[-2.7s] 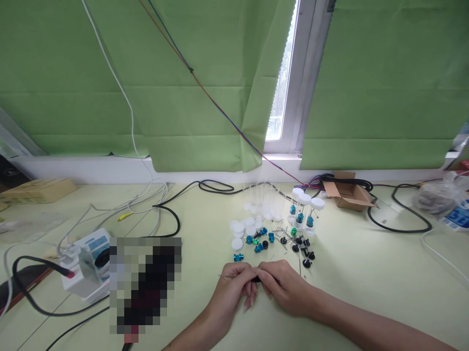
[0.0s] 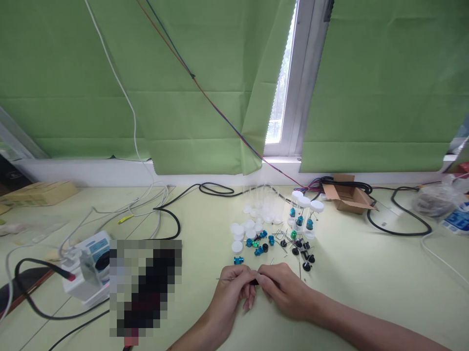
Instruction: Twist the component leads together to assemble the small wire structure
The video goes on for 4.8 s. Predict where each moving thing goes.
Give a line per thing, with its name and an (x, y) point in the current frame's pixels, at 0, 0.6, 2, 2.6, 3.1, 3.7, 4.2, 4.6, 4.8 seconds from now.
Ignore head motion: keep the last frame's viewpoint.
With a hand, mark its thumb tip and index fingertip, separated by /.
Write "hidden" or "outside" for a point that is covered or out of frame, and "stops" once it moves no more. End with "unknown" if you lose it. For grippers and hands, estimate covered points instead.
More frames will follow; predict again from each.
right hand: (258, 274)/(268, 293) (259, 276)/(269, 294) (259, 274)/(269, 292) (259, 275)/(269, 294) (261, 274)/(268, 295) (262, 278)/(257, 285) (263, 271)/(274, 297) (262, 280)/(258, 277) (263, 271)/(270, 292)

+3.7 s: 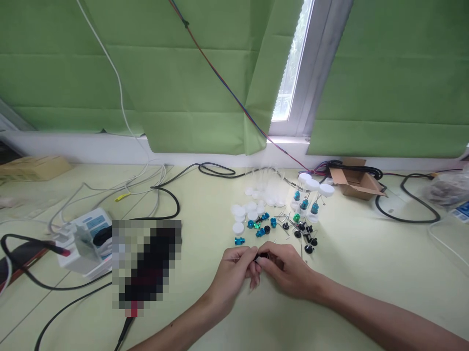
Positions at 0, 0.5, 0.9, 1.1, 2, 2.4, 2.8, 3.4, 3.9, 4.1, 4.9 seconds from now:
left hand: (257, 247)/(257, 272) (257, 246)/(256, 274) (254, 244)/(252, 269) (256, 246)/(253, 273) (258, 246)/(254, 268) (258, 244)/(254, 267) (260, 247)/(255, 272) (257, 244)/(255, 264) (262, 248)/(262, 247) (261, 246)/(263, 249) (257, 248)/(257, 258)
right hand: (261, 259)/(256, 265) (263, 252)/(272, 275) (261, 260)/(257, 257) (263, 252)/(269, 272) (261, 254)/(264, 268) (261, 255)/(260, 265) (262, 257)/(266, 271) (261, 253)/(260, 262) (260, 256)/(264, 264) (258, 259)/(265, 267) (262, 252)/(261, 262)

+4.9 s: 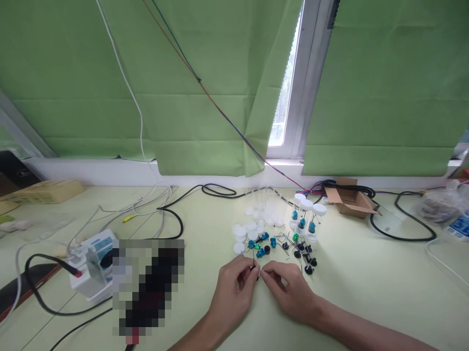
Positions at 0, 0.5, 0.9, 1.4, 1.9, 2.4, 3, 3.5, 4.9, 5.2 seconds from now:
black component with wire leads: (257, 274) (256, 272) (257, 272) (257, 273) (246, 273) (239, 268) (234, 267) (234, 269) (239, 272) (239, 272)
left hand: (259, 268)/(260, 279) (261, 272)/(260, 285) (261, 272)/(258, 289) (260, 274)/(262, 289) (251, 269)/(253, 277) (245, 262)/(248, 272) (246, 258)/(246, 265) (246, 260)/(245, 262) (250, 266)/(248, 257) (250, 267)/(246, 256)

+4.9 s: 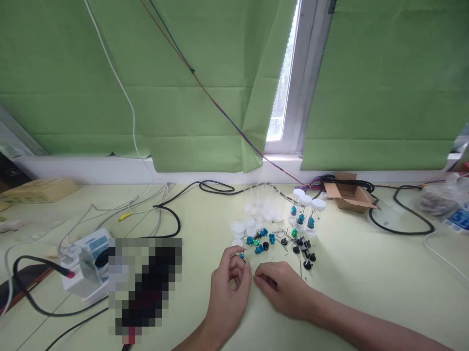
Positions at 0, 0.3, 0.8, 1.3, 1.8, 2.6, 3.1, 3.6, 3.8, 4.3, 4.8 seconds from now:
black component with wire leads: (237, 269) (238, 269) (246, 274) (244, 272) (235, 264) (238, 263) (236, 262) (239, 264) (241, 261) (257, 273) (262, 281)
left hand: (248, 263)/(246, 254) (248, 263)/(244, 253) (256, 270)/(256, 262) (257, 264)/(257, 272) (245, 255)/(246, 266) (244, 254)/(234, 248) (241, 252)/(234, 243) (240, 249)/(243, 252) (242, 251)/(246, 255) (252, 264)/(258, 269) (245, 244)/(243, 243)
right hand: (260, 277)/(261, 289) (260, 277)/(262, 290) (261, 277)/(265, 291) (259, 276)/(261, 291) (260, 278)/(259, 289) (260, 277)/(260, 290) (262, 267)/(263, 279) (262, 267)/(263, 278) (266, 261)/(262, 266) (264, 264)/(259, 265) (263, 265)/(262, 275)

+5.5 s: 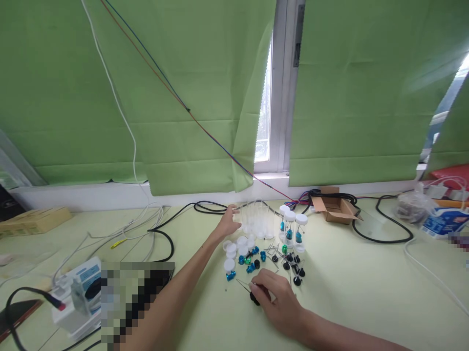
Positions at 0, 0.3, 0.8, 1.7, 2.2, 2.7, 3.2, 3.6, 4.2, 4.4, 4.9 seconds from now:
black component with wire leads: (255, 297) (255, 296) (256, 296) (258, 289) (257, 290) (254, 304) (250, 303) (250, 294) (254, 281) (257, 284) (259, 283)
clear plastic tube with white end: (243, 218) (241, 219) (216, 268) (246, 299) (240, 300) (232, 313) (232, 312) (230, 302) (232, 284) (233, 286) (235, 294)
left hand: (240, 225)/(238, 208) (241, 221)/(241, 211) (233, 255)/(229, 255) (262, 294)/(264, 289) (263, 295)/(263, 289) (261, 295)/(258, 289) (260, 291)/(258, 283) (255, 275)/(256, 280) (247, 284)/(252, 264) (246, 288)/(254, 274) (247, 300)/(259, 285)
right hand: (254, 284)/(253, 295) (255, 286)/(254, 297) (260, 281)/(259, 292) (276, 274)/(269, 285) (276, 265)/(265, 263) (272, 261)/(263, 264) (264, 261)/(262, 272) (265, 258)/(266, 269) (268, 253)/(271, 263) stops

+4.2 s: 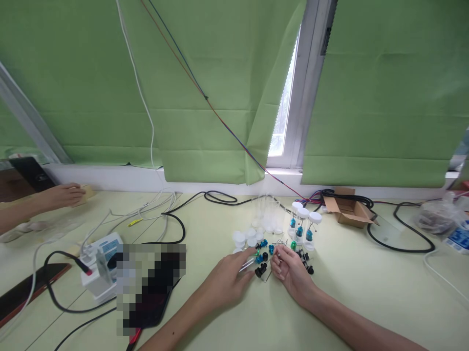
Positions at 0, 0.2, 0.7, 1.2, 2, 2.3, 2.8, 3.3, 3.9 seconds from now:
black component with wire leads: (261, 270) (264, 273) (266, 273) (261, 267) (256, 269) (254, 273) stops
clear plastic tube with white end: (243, 270) (244, 272) (245, 280) (246, 276) stops
left hand: (254, 272)/(260, 255) (253, 276)/(261, 264) (254, 287)/(266, 275) (259, 282)/(264, 267) (263, 278)/(267, 262) (264, 280)/(267, 264) stops
right hand: (276, 245)/(279, 256) (277, 244)/(280, 255) (277, 245)/(280, 255) (277, 245)/(277, 253) (272, 250)/(269, 253) (271, 254)/(271, 257) (267, 258)/(270, 267) (266, 258)/(270, 269) (266, 261)/(269, 272)

